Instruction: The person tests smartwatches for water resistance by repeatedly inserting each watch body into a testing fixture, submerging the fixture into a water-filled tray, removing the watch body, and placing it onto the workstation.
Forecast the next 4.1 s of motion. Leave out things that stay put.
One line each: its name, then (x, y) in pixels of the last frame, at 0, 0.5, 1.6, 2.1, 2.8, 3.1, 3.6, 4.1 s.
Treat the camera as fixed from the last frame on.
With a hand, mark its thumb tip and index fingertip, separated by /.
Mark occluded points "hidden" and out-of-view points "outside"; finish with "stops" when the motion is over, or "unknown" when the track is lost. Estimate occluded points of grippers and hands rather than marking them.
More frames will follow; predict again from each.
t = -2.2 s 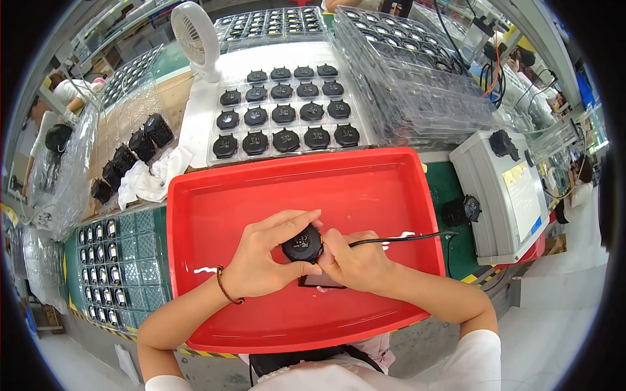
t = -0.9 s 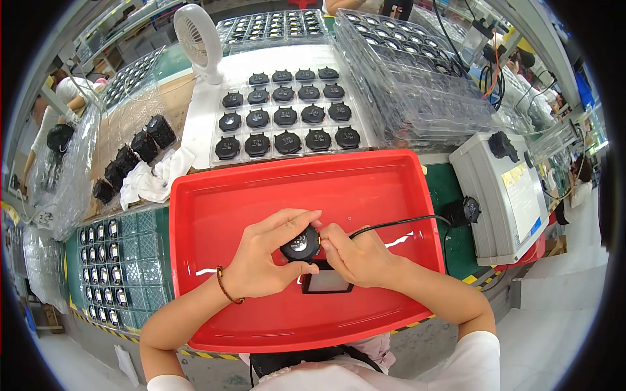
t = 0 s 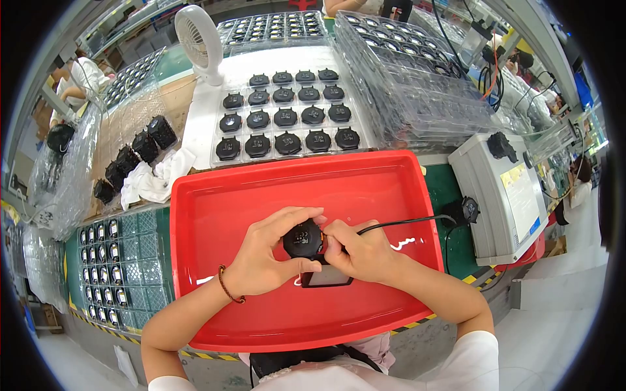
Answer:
black smartwatch body: (303, 239) (305, 235) (284, 216) (298, 226) (277, 238) (278, 243) (265, 234) (434, 164)
square black testing fixture with hose: (327, 273) (328, 267) (331, 260) (330, 264) (325, 281) (327, 286) (330, 281) hidden
left hand: (319, 268)/(322, 212) (317, 263)/(320, 218) (299, 241)/(293, 199) (305, 257)/(305, 209) (310, 244)/(309, 234) (309, 244)/(305, 237) (294, 237)/(291, 237) (449, 174)/(448, 169)
right hand: (333, 238)/(330, 236) (334, 236)/(334, 236) (347, 225)/(346, 226) (343, 222)/(340, 224) (330, 231)/(326, 238) (325, 239)/(322, 244) (324, 234)/(321, 233) (317, 306)/(327, 297)

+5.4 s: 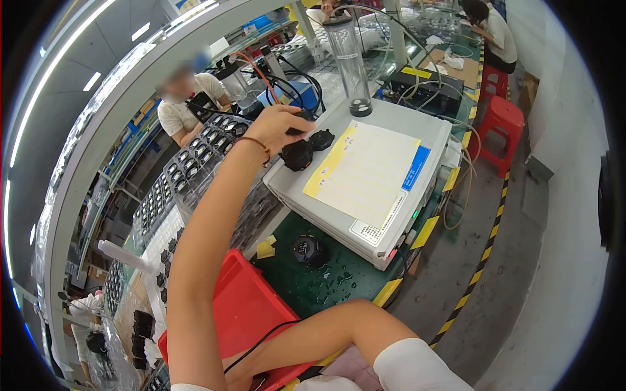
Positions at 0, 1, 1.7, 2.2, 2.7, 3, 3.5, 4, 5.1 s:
black smartwatch body: (301, 121) (296, 157) (285, 162) stops
square black testing fixture with hose: hidden hidden (224, 362) (203, 327) (199, 313) (195, 313) (202, 315) (195, 337) (192, 336)
black smartwatch body: outside outside outside outside outside outside (156, 341) (190, 340) (197, 339)
left hand: (309, 121)/(305, 113) (315, 158)/(303, 129) (205, 187)/(192, 162) outside outside outside (147, 338)/(151, 336) (202, 350)/(180, 336) (196, 347)/(182, 327)

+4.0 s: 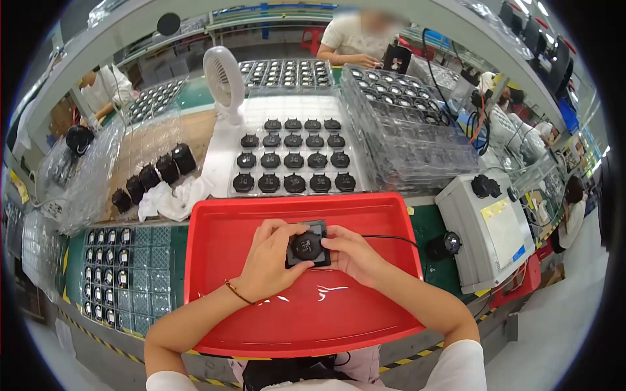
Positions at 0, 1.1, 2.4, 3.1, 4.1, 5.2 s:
square black testing fixture with hose: (308, 245) (306, 241) (305, 275) (304, 270) (309, 247) (310, 232)
black smartwatch body: (306, 245) (309, 248) (305, 280) (305, 273) (301, 253) (180, 198)
left hand: (307, 266)/(303, 233) (302, 258)/(300, 222) (295, 278)/(290, 260) (297, 272)/(290, 256) (305, 280)/(305, 241) (160, 210)/(152, 206)
right hand: (327, 237)/(317, 233) (320, 251)/(322, 231) (314, 277)/(314, 277) (316, 270)/(311, 268) (321, 241)/(315, 246) (331, 237)/(324, 233)

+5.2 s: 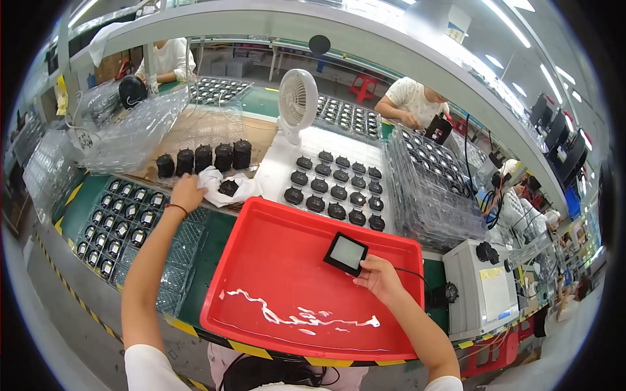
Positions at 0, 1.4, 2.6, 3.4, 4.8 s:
square black testing fixture with hose: (346, 253) (341, 267) (348, 275) (351, 265) (350, 268)
black smartwatch body: (228, 188) hidden hidden hidden (287, 139)
white cloth: (225, 190) (249, 186) (248, 185) (235, 190) (220, 188)
left hand: (204, 191)/(197, 184) (252, 181)/(246, 181) (254, 180)/(241, 187) (234, 184)/(236, 182) (283, 155)/(298, 141)
right hand: (363, 261)/(356, 257) (358, 268)/(353, 270) (361, 270)/(360, 275) (368, 264)/(366, 267) (356, 272)/(352, 271)

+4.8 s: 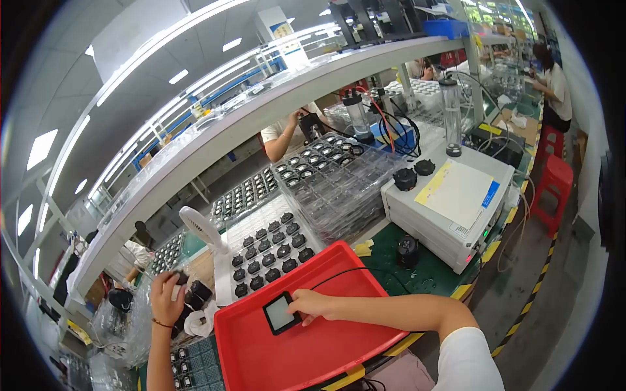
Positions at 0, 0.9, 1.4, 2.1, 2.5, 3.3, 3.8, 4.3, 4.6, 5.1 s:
square black testing fixture with hose: (282, 313) (285, 325) (285, 322) (303, 290) (296, 292) (285, 297) (285, 309) (273, 310) (276, 310) (278, 310)
black smartwatch body: (180, 278) (270, 57) hidden hidden hidden hidden hidden hidden hidden hidden
black smartwatch body: (187, 381) (187, 381) (187, 381) (187, 381) (194, 372) (226, 333) (267, 307) (271, 311) stops
left hand: (181, 289)/(176, 279) (281, 65)/(273, 53) (262, 387)/(272, 378) (185, 382)/(180, 376) (188, 384)/(180, 375) (224, 329)/(225, 325) (271, 318)/(269, 301) (279, 321)/(264, 300) (282, 323)/(264, 302) (282, 326)/(261, 296)
right hand: (287, 312)/(288, 313) (290, 325)/(291, 326) (290, 315)/(291, 315) (304, 288)/(302, 284) (296, 285)/(296, 285) (286, 291)/(285, 293) (287, 294)/(287, 300) (285, 305)/(283, 298) stops

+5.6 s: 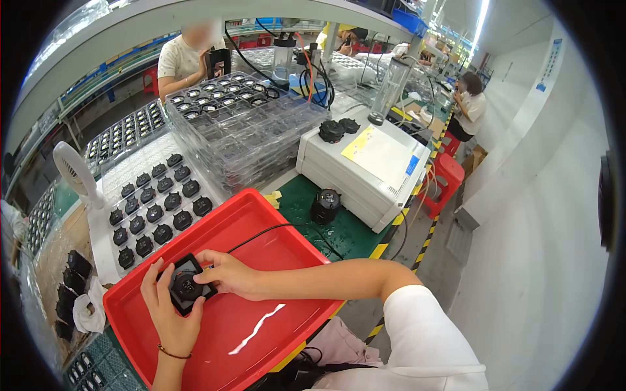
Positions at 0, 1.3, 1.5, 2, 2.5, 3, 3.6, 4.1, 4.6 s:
right hand: (197, 278)/(191, 267) (200, 272)/(196, 272) (198, 272)/(196, 272) (201, 283)/(195, 273) (200, 285)/(196, 275) (200, 285)/(196, 278) (200, 285)/(195, 278) (202, 284)/(196, 278) (204, 288)/(197, 278)

